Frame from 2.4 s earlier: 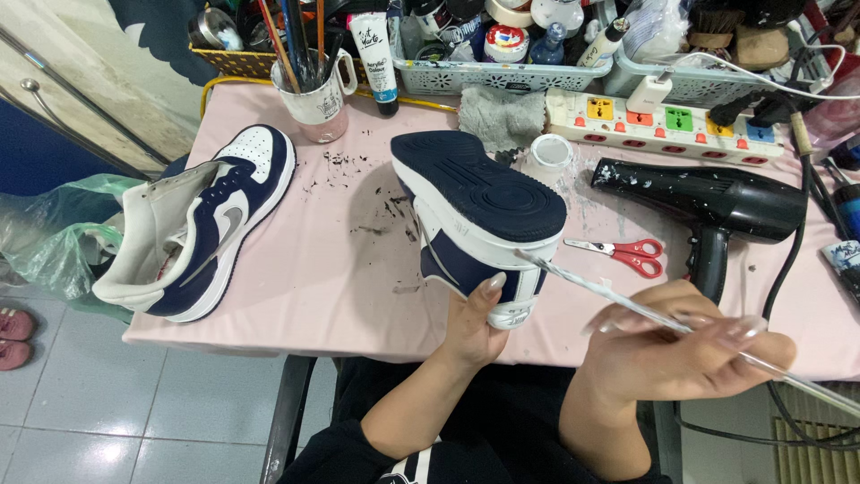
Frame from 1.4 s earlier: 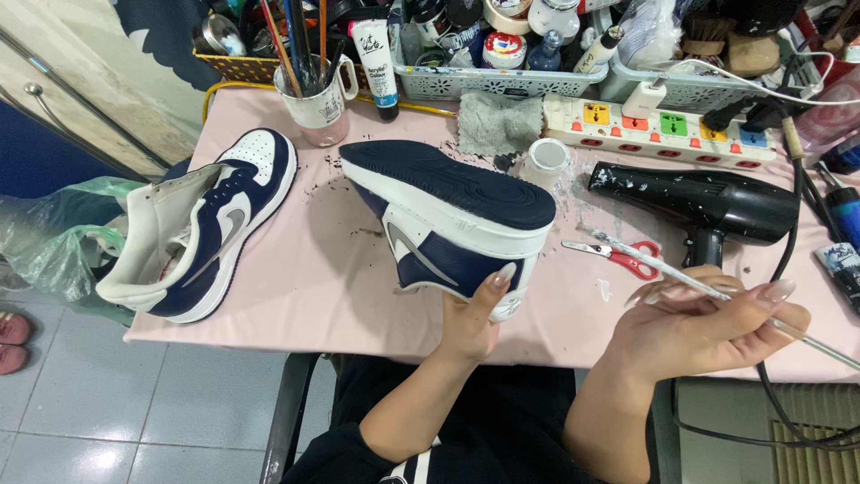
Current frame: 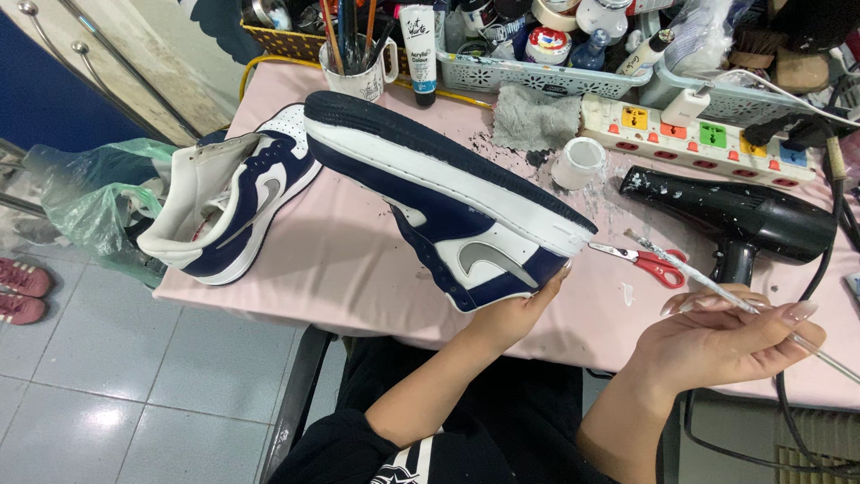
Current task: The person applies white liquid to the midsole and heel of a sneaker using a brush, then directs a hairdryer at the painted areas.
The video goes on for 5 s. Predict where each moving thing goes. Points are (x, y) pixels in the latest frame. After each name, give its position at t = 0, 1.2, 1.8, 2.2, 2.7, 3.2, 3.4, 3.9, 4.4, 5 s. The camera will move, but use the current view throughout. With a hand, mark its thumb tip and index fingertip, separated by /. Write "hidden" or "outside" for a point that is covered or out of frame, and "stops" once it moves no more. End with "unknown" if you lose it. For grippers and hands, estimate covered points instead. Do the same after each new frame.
navy and white sneaker: (450, 202) (484, 211) (465, 209) (452, 205) (436, 200) (436, 195) (428, 196) (431, 203) (448, 213) (442, 219)
clear-handled paintbrush: (746, 307) (621, 332) (633, 336) (634, 334) (658, 331) (662, 328) (674, 342) (729, 359) (666, 354) (713, 307)
left hand: (564, 277)/(568, 261) (564, 296)/(573, 272) (558, 298)/(576, 283) (550, 292)/(566, 279) (546, 287)/(555, 270) (546, 291)/(553, 272) (540, 283)/(542, 261) (505, 272)/(499, 244) (471, 270)/(463, 229) (428, 268)/(439, 239)
right hand: (802, 313)/(762, 317) (643, 339)/(640, 301) (645, 333)/(648, 301) (646, 325)/(649, 302) (658, 312)/(640, 298) (647, 300)/(619, 296) (669, 321)/(638, 310) (767, 355)/(744, 348) (692, 352)/(675, 329) (754, 317)/(724, 310)

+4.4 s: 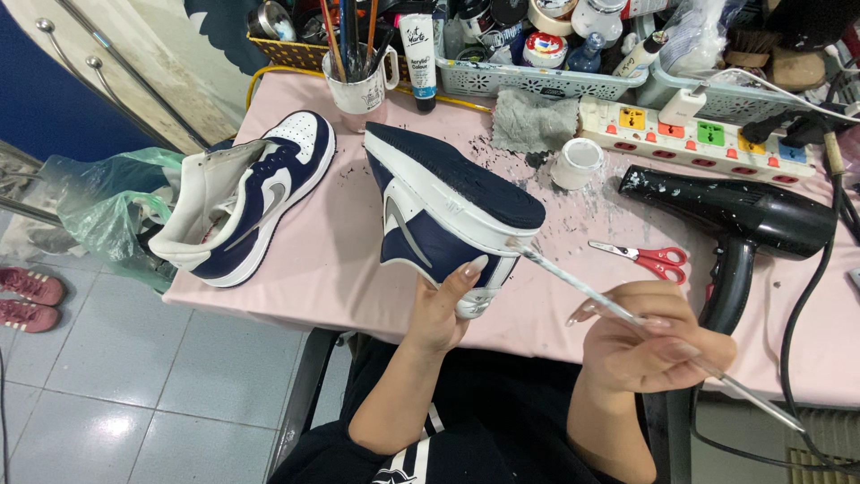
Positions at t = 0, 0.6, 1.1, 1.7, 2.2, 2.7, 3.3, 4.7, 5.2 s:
navy and white sneaker: (450, 212) (445, 219) (424, 214) (443, 214) (443, 216) (421, 210) (429, 216) (426, 218) (367, 208)
clear-handled paintbrush: (658, 336) (707, 296) (649, 153) (595, 99) stops
black hairdryer: (736, 215) (736, 215) (736, 215) (736, 215) (760, 215) (762, 234) (744, 246) (708, 238) (743, 288)
left hand: (473, 268)/(465, 229) (431, 267)/(442, 239) (434, 257)/(437, 223) (438, 255)/(453, 240) (446, 260)/(458, 234) (459, 252)/(450, 219) (438, 256)/(444, 227) (391, 253)/(418, 217) (483, 262)/(484, 245)
right hand: (689, 340)/(673, 320) (752, 309)/(722, 303) (655, 150)/(646, 156) (724, 198)/(774, 223) (723, 268)/(737, 266) (678, 291)/(714, 259) (659, 294)/(699, 270) (636, 286)/(671, 262) (686, 307)/(722, 297)

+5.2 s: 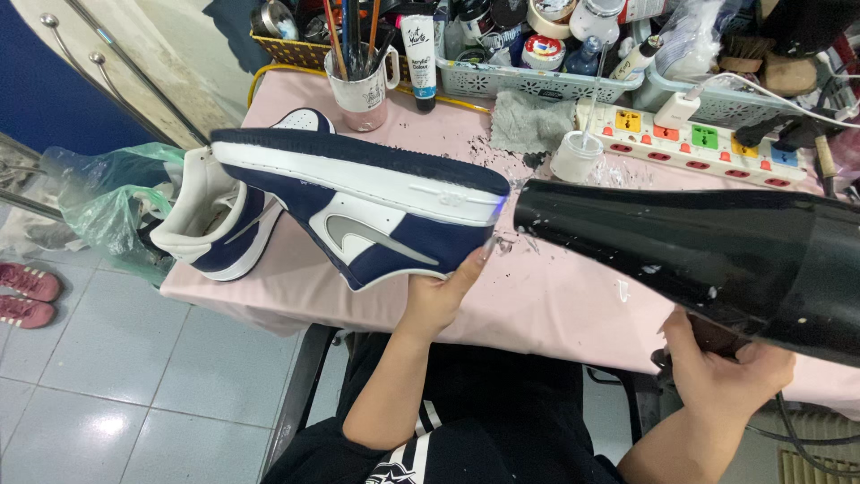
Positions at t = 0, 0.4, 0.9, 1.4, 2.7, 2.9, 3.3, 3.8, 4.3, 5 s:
navy and white sneaker: (370, 202) (358, 192) (389, 174) (426, 174) (427, 177) (411, 181) (391, 187) (394, 201) (417, 214) (406, 217)
black hairdryer: (726, 262) (723, 268) (712, 243) (680, 139) (620, 91) (677, 124) (710, 220) (710, 247) (695, 243) (677, 231)
left hand: (482, 257)/(483, 240) (493, 255)/(493, 239) (508, 261)/(504, 239) (518, 270)/(518, 251) (516, 271)/(514, 252) (512, 266)/(512, 249) (501, 263)/(501, 245) (475, 261)/(470, 237) (436, 263)/(427, 231) (348, 258)/(380, 217)
right hand: (679, 303)/(713, 294) (674, 303)/(721, 286) (669, 283)/(719, 260) (662, 218)/(698, 191) (625, 174)/(657, 140) (671, 225)/(709, 191) (689, 290)/(712, 283) (668, 297)/(704, 285) (636, 285)/(666, 277) (621, 282)/(649, 272)

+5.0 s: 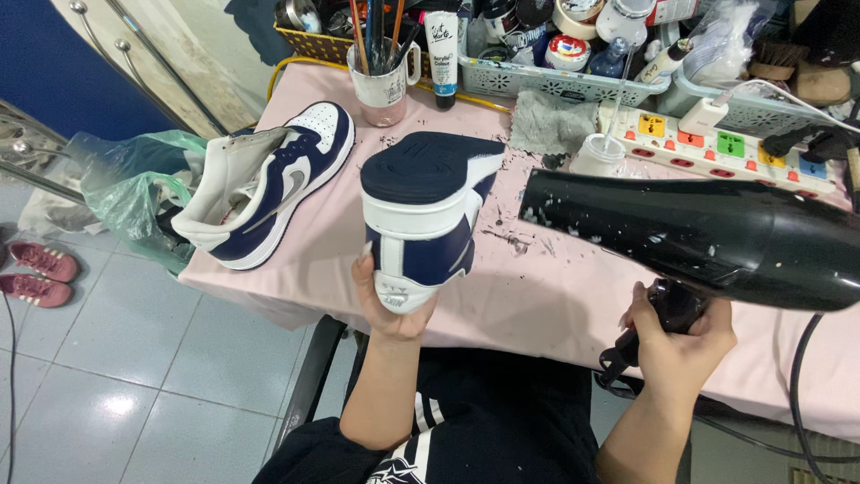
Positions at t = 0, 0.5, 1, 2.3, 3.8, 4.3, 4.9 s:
navy and white sneaker: (423, 215) (442, 218) (376, 196) (403, 178) (391, 202) (404, 170) (402, 180)
black hairdryer: (701, 239) (715, 267) (741, 288) (686, 157) (745, 276) (713, 177) (715, 163)
left hand: (365, 254)/(398, 214) (437, 273)/(439, 231) (499, 275)/(503, 255) (507, 275)/(505, 261) (499, 267)/(501, 248) (510, 265)/(509, 249) (505, 255)/(507, 238)
right hand: (640, 289)/(670, 280) (661, 308)/(696, 294) (702, 326)/(751, 316) (658, 220)/(711, 191) (700, 322)/(743, 315) (669, 249)/(723, 220) (684, 242)/(713, 223)

